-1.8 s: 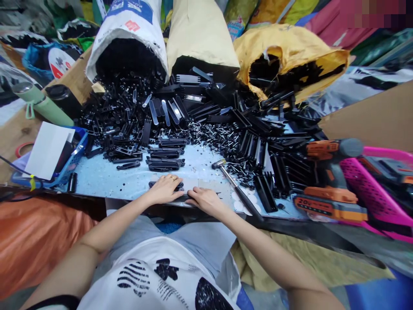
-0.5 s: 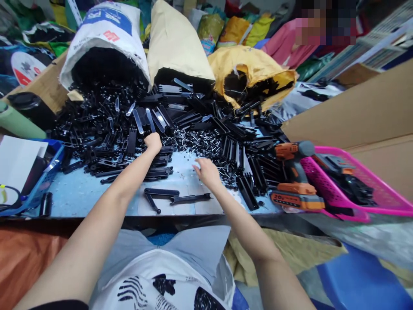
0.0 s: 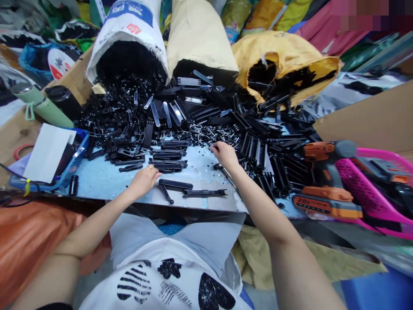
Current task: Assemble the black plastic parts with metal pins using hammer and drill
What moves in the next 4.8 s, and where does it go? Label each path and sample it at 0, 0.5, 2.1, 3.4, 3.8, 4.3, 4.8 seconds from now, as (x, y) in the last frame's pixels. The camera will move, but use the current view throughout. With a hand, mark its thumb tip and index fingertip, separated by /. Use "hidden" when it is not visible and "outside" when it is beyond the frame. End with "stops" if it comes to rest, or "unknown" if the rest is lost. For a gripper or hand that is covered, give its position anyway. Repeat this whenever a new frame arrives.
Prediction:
wide black plastic channel piece: (176, 184) (176, 184) (170, 186) (164, 177) stops
long forked black plastic strip: (205, 193) (205, 193) (205, 193) (173, 180) (170, 182) (170, 182) hidden
short black plastic arm: (166, 194) (166, 195) (163, 184) hidden hidden hidden hidden
wide black plastic channel piece: (181, 109) (181, 109) (181, 109) (177, 113) (194, 131) (205, 173) (160, 192)
short black plastic arm: hidden hidden hidden hidden hidden (124, 134) (114, 140)
left hand: (160, 173)/(158, 175) (165, 180)/(164, 175) (174, 192)/(172, 190) (169, 183)/(173, 176) (124, 145)/(124, 142) (125, 148)/(125, 143) (119, 138)/(115, 132)
right hand: (212, 147)/(212, 149) (189, 181)/(194, 184) (171, 194)/(166, 182) (176, 130)/(183, 126) (200, 146)/(191, 140) (200, 172)/(208, 163) (163, 199)/(159, 189)

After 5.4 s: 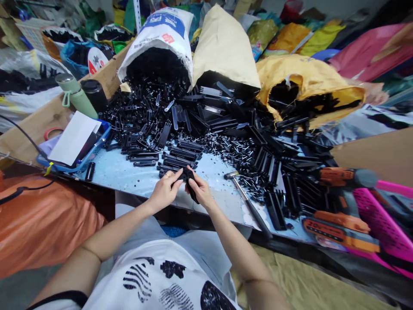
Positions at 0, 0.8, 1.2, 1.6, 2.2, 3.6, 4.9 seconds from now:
wide black plastic channel piece: (192, 185) (197, 180) (187, 190) (188, 189) (195, 189) (186, 187) (184, 191)
short black plastic arm: (181, 177) (187, 176) (169, 193) hidden hidden hidden (165, 186)
long forked black plastic strip: hidden hidden hidden (302, 140) (239, 161) (202, 200) (205, 199)
left hand: (180, 181)/(183, 169) (185, 180)/(189, 172) (176, 193)/(175, 179) (178, 190)/(191, 187) (198, 181)/(201, 169) (190, 194)/(193, 184) (198, 205)/(193, 192)
right hand: (189, 180)/(186, 167) (189, 186)/(189, 170) (251, 155)/(254, 150) (293, 145)/(306, 154) (255, 162)/(252, 162) (199, 205)/(204, 202) (206, 201)/(210, 198)

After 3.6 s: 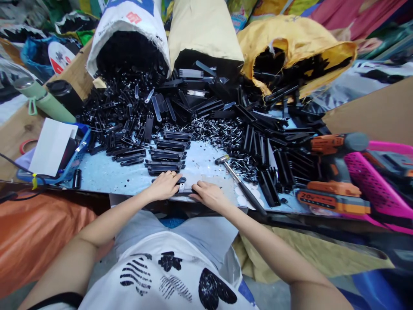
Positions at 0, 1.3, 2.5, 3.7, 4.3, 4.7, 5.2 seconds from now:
short black plastic arm: hidden (154, 183) (164, 195) (161, 182) (161, 184) stops
long forked black plastic strip: (192, 190) (192, 190) (206, 194) stops
left hand: (180, 186)/(182, 176) (188, 195)/(182, 184) (196, 145)/(200, 142) (186, 198)/(186, 185) (176, 196)/(174, 193) (168, 193)/(165, 198) (166, 191)/(162, 197)
right hand: (190, 195)/(195, 191) (194, 191)/(199, 188) (226, 140)/(224, 142) (189, 186)/(190, 188) (183, 189)/(178, 179) (166, 185)/(156, 174) (171, 185)/(156, 175)

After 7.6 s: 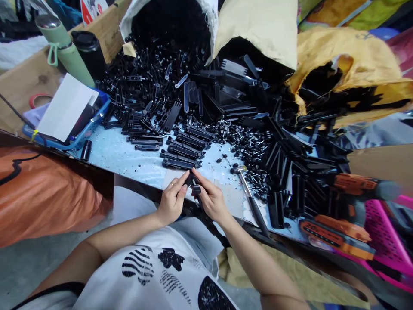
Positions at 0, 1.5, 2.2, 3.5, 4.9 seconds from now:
orange and grey cordless drill: (348, 216) (348, 216) (348, 216) (348, 216) (340, 211)
wide black plastic channel piece: (196, 186) (185, 185) (188, 182) (208, 228) hidden
short black plastic arm: (188, 180) (174, 184) (174, 191) hidden hidden
long forked black plastic strip: hidden hidden (209, 191) (219, 231) hidden
left hand: (184, 188)/(188, 172) (176, 188)/(170, 188) (176, 188)/(174, 183) (196, 245)/(205, 206) (209, 163)/(199, 146)
right hand: (197, 186)/(194, 167) (184, 187)/(183, 172) (202, 193)/(207, 173) (202, 199)/(210, 179) (319, 173)/(338, 187)

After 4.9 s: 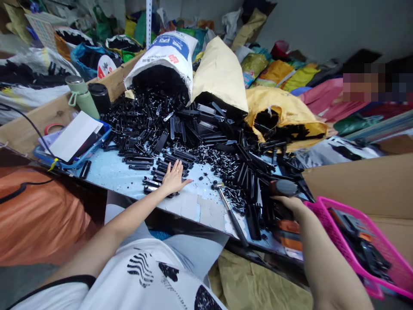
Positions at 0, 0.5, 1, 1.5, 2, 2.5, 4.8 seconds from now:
orange and grey cordless drill: (288, 215) (278, 177) (198, 135) (190, 139) (185, 149) (177, 161) (221, 155)
left hand: (191, 180)/(184, 166) (200, 172)/(190, 158) (199, 173)/(191, 159) (199, 172)/(191, 158) (190, 190)/(181, 171) (187, 187)/(181, 173) (183, 167)/(184, 159)
right hand: (271, 186)/(284, 196) (256, 168)/(259, 167) (187, 142)/(190, 139) (182, 150)/(186, 148) (177, 159)/(179, 158) (169, 172)/(169, 169) (208, 163)/(212, 163)

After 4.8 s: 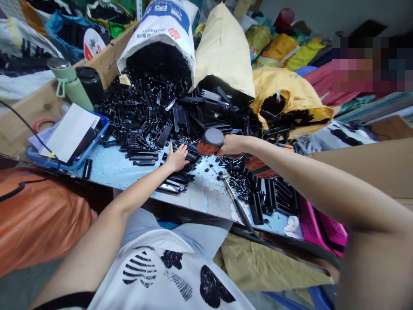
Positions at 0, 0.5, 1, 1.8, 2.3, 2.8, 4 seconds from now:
orange and grey cordless drill: (236, 151) (227, 160) (228, 174) (229, 198) (335, 219) hidden (313, 225)
left hand: (190, 161)/(190, 153) (191, 187)/(184, 166) (182, 194)/(182, 175) (179, 192)/(178, 175) (185, 191)/(183, 188) (162, 183)/(160, 181) unknown
right hand: (219, 158)/(223, 157) (214, 167)/(211, 163) unknown

